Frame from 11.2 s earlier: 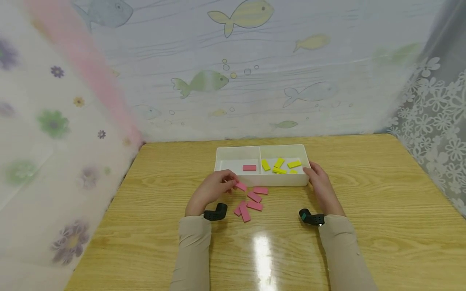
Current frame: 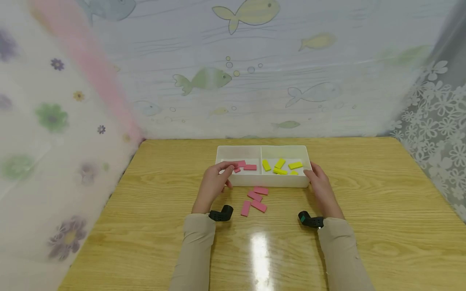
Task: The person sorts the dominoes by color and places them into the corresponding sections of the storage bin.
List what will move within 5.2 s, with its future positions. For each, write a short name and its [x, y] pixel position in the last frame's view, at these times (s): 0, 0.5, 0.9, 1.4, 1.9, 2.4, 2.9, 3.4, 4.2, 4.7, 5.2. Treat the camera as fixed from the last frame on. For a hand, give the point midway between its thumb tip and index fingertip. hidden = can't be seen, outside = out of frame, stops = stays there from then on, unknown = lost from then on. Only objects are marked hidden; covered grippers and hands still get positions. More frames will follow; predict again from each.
pink domino: [239, 164] [239, 171] [236, 169] [231, 169] stops
left hand: [234, 165] [235, 168] [234, 166] [229, 165] [228, 166] [228, 169] [230, 170] [236, 166] [242, 176] [251, 184] [252, 188]

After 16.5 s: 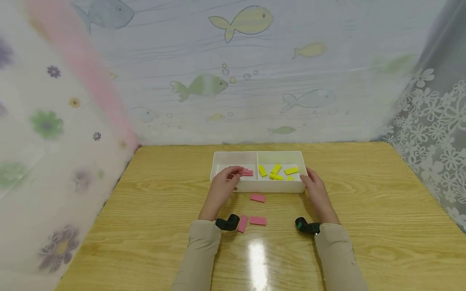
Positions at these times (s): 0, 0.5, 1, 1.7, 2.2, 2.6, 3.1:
left hand: [240, 172] [240, 171] [241, 174] [240, 171] [246, 176] [252, 187] [255, 195]

